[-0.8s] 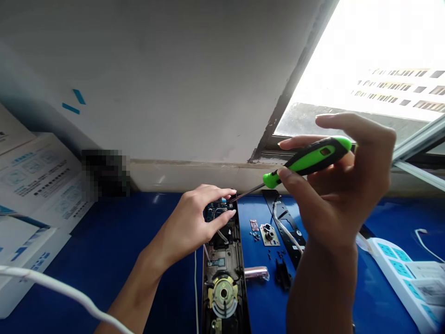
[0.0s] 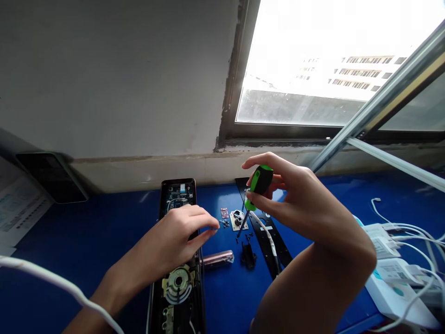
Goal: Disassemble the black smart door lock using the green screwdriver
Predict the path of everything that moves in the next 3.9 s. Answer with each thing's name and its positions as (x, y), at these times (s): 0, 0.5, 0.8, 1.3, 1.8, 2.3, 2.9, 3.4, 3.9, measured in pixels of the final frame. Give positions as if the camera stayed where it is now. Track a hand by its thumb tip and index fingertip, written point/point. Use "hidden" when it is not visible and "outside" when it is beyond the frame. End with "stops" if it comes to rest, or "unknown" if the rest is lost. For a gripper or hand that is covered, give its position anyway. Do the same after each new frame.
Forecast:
green and black screwdriver: (256, 192) (277, 198) (287, 199) (289, 198) (283, 197) (272, 199) (226, 192) (196, 193) (194, 194)
left hand: (214, 231)/(221, 231) (223, 213)/(218, 221) (217, 214)/(223, 218) (218, 216)/(224, 221) (220, 215)/(224, 220) (224, 216)/(228, 219) (168, 222)/(176, 206) (156, 233)/(161, 209) (154, 224)/(157, 205)
right hand: (253, 197)/(243, 172) (268, 202)/(260, 177) (275, 202)/(267, 179) (278, 202)/(268, 179) (272, 202)/(260, 179) (264, 202)/(255, 179) (222, 194)/(221, 182) (198, 196)/(193, 184) (197, 197)/(191, 184)

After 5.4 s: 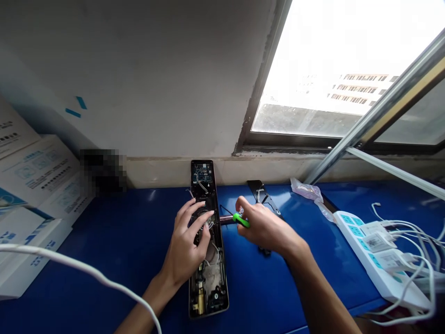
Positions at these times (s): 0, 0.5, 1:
green and black screwdriver: (240, 220) (230, 233) (231, 235)
left hand: (205, 225)/(215, 212) (198, 224)/(207, 214) (197, 220)/(199, 215)
right hand: (241, 224)/(237, 212) (222, 231)/(226, 221) (225, 211)/(226, 204)

